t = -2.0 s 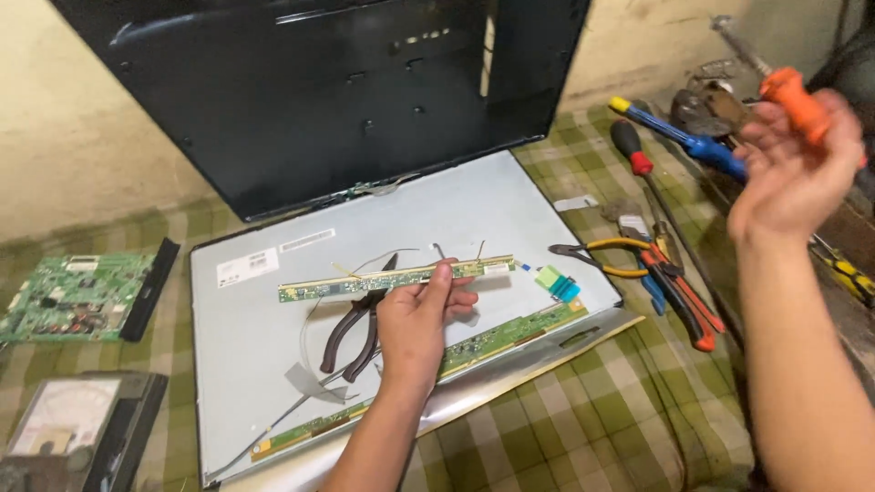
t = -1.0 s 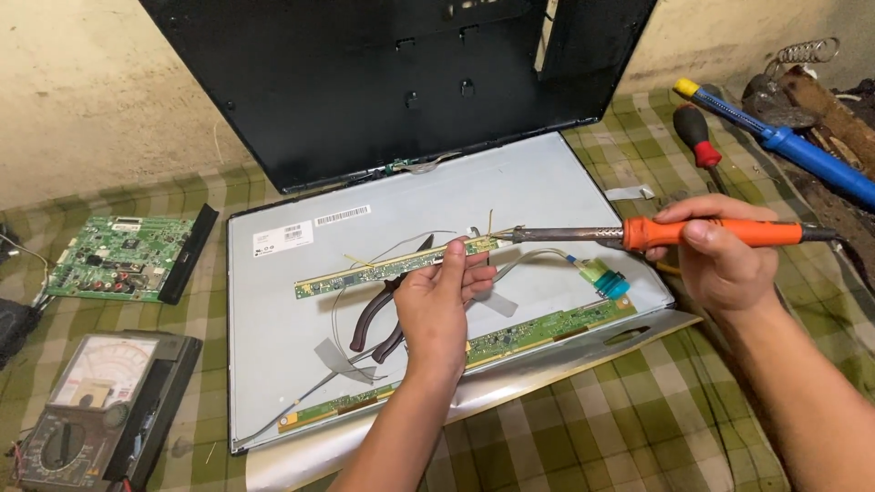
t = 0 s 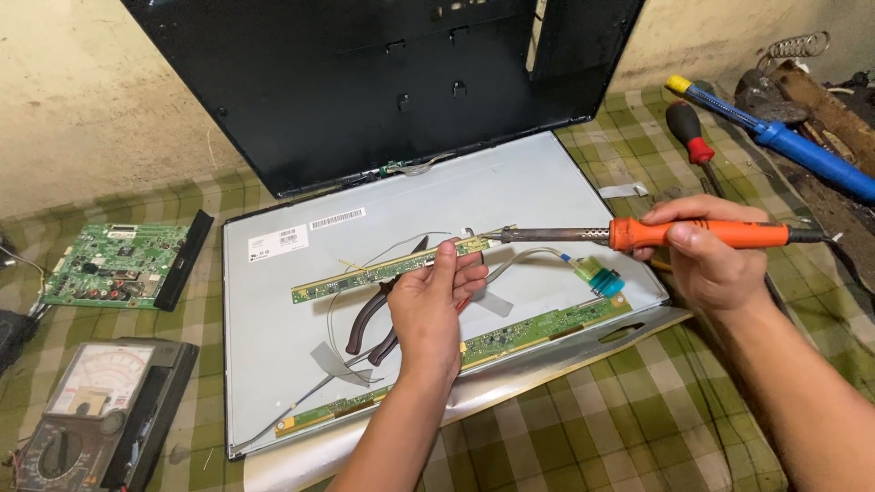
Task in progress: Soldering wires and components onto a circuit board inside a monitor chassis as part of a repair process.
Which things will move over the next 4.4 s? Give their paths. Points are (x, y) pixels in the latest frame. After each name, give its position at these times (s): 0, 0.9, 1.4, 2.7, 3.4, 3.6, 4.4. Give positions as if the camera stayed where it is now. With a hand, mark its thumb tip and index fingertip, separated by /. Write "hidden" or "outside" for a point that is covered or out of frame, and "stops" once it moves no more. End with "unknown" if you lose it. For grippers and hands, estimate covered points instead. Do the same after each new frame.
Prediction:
narrow green circuit board strip: (395, 269) (393, 271) (405, 267) (423, 250) (449, 243) (453, 245) (460, 248)
orange soldering iron: (632, 235) (633, 235) (662, 215) (670, 211) (664, 231) (661, 237) (668, 240)
left hand: (448, 242)/(469, 251) (451, 244)/(470, 252) (451, 245)/(472, 255) (471, 254)/(478, 281) (493, 264)/(471, 303) (495, 266)/(475, 304) (500, 269)/(487, 304)
right hand: (671, 233)/(651, 219) (672, 231)/(653, 217) (712, 211)/(686, 199) (723, 190)/(689, 198) (706, 199)/(678, 212) stops

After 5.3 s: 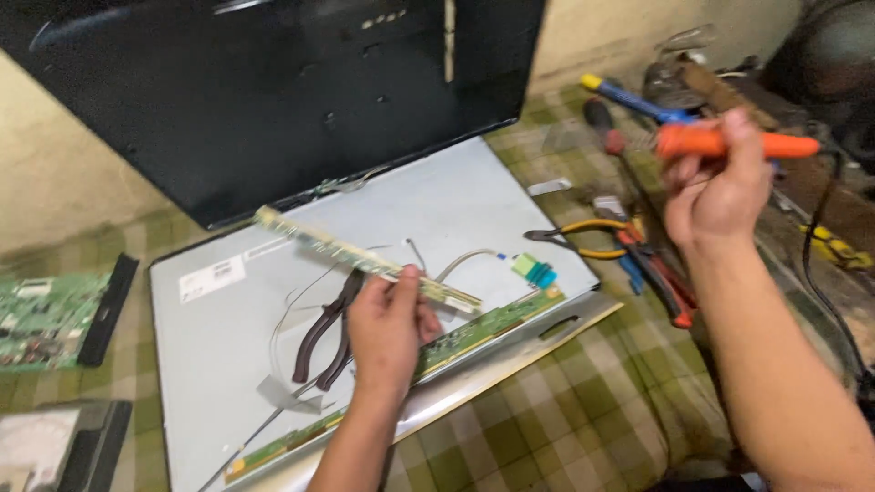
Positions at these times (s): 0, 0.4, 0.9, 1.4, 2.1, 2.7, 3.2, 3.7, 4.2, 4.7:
narrow green circuit board strip: (369, 262) (329, 260) (410, 274) (409, 272) (412, 274) (361, 264) (295, 269) (290, 259) (277, 260) (272, 257)
orange soldering iron: (677, 141) (780, 94) (588, 175) (554, 219) (544, 227) (679, 113) (788, 37) (759, 54) (733, 71) (733, 71)
left hand: (412, 272)/(429, 286) (375, 260)/(392, 272) (410, 269)/(428, 300) (409, 273)/(429, 299) (411, 273)/(431, 300) (366, 276)/(385, 285) (298, 267)/(322, 282) (291, 263)/(327, 280) (277, 262)/(317, 277) (275, 264)/(314, 281)
right hand: (735, 122)/(709, 158) (793, 99)/(795, 97) (635, 177)/(606, 161) (593, 222)/(565, 201) (581, 231)/(555, 211) (725, 127)/(705, 111) (826, 5)/(794, 34) (610, 111)/(599, 103) (415, 290)/(421, 282) (584, 156)/(596, 138)

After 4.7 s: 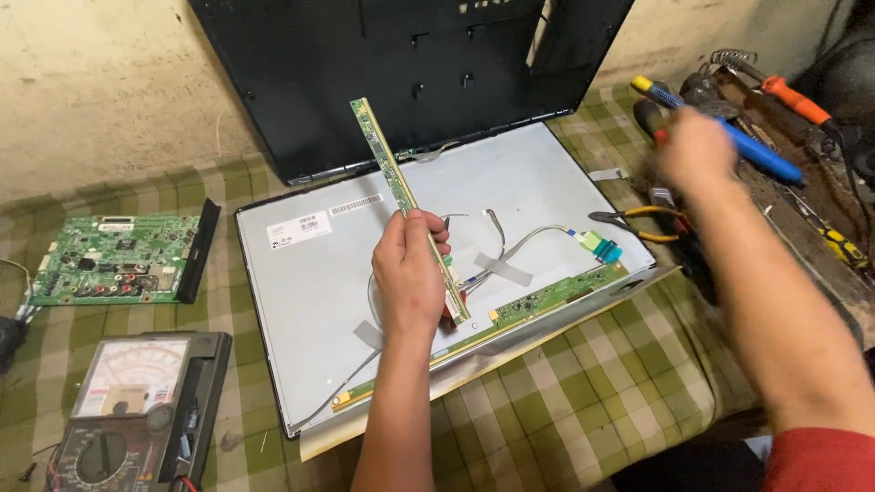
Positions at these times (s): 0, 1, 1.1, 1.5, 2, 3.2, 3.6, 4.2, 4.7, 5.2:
narrow green circuit board strip: (410, 210) (457, 228) (458, 227) (458, 229) (456, 235) (453, 232) (451, 222) (495, 254) (534, 222) (521, 285)
blue-handled brush: (696, 214) (696, 214) (692, 195) (684, 144) hidden hidden (575, 143) (647, 177) stops
red and yellow solder spool: (459, 301) (459, 301) (459, 301) (459, 301) (459, 301) (459, 301) (459, 301) (442, 284) (429, 271) (426, 274)
dark long-nose pliers: (444, 228) (444, 228) (444, 228) (444, 228) (444, 228) (444, 228) (444, 228) (444, 228) (424, 252) (440, 246)
left hand: (415, 217)/(443, 235) (453, 235)/(454, 263) (455, 236)/(455, 263) (455, 236)/(456, 264) (456, 239)/(450, 266) (452, 236)/(453, 265) (452, 231)/(462, 234) (499, 264)/(487, 250) (425, 274)/(409, 238) (455, 263)/(421, 213)
right hand: (649, 151)/(660, 136) (678, 147)/(691, 150) (652, 170)/(670, 173) (623, 167)/(637, 153) (653, 132)/(653, 134) (595, 124)/(596, 131) (561, 157)/(558, 158) (529, 231)/(510, 223) (591, 201)/(596, 204) (553, 264)/(556, 263)

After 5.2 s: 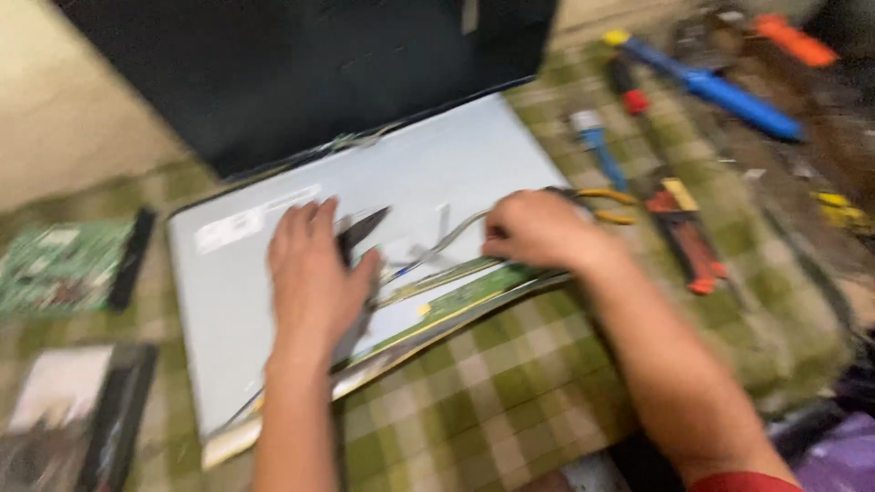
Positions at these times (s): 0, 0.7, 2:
narrow green circuit board strip: (458, 272) (477, 258) (466, 271)
dark long-nose pliers: (353, 236) (332, 250) (332, 250)
left hand: (372, 254)/(332, 202) (413, 287)/(413, 287) (423, 294)/(419, 279)
right hand: (490, 247)/(496, 246) (506, 228)/(497, 227) (510, 245)/(514, 237)

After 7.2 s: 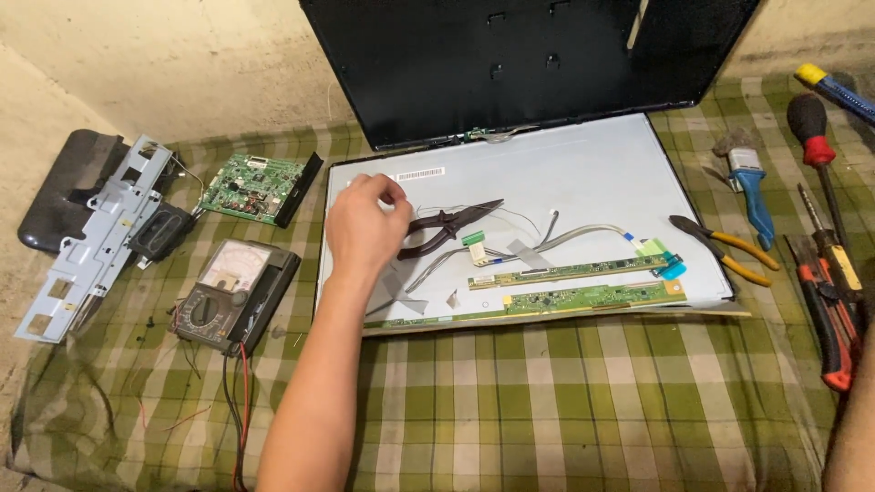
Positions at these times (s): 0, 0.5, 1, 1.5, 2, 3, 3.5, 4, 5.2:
orange soldering iron: hidden hidden hidden outside outside outside hidden hidden (624, 206)
red and yellow solder spool: hidden (343, 225) (356, 230) (356, 230) (356, 230) (356, 230) (359, 242) (360, 206) (539, 248)
left hand: (398, 203)/(399, 204) (405, 206)/(400, 207) (450, 179)/(446, 183) (563, 266)/(567, 275) (536, 274)/(549, 285) (484, 227)/(490, 207) (349, 196)/(337, 201) (377, 219)/(357, 195) (566, 267)/(546, 250)

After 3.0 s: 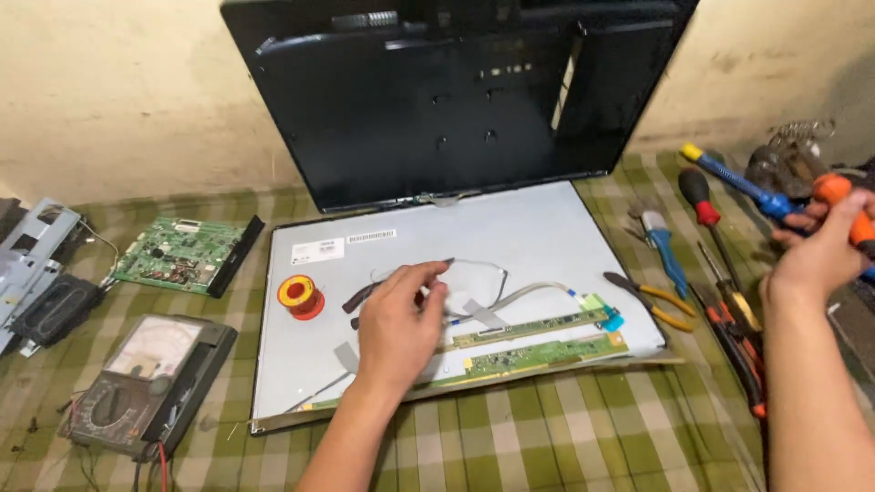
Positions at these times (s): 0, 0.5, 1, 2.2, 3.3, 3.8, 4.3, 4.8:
orange soldering iron: (834, 191) hidden hidden (565, 266) (652, 293) (636, 292) (619, 312) (616, 314)
red and yellow solder spool: (301, 298) (307, 308) (309, 271) (492, 306) (490, 330) stops
left hand: (440, 289)/(444, 269) (296, 261)/(281, 266) (327, 284)/(304, 260) (518, 323)/(498, 307) (497, 348)/(483, 338) stops

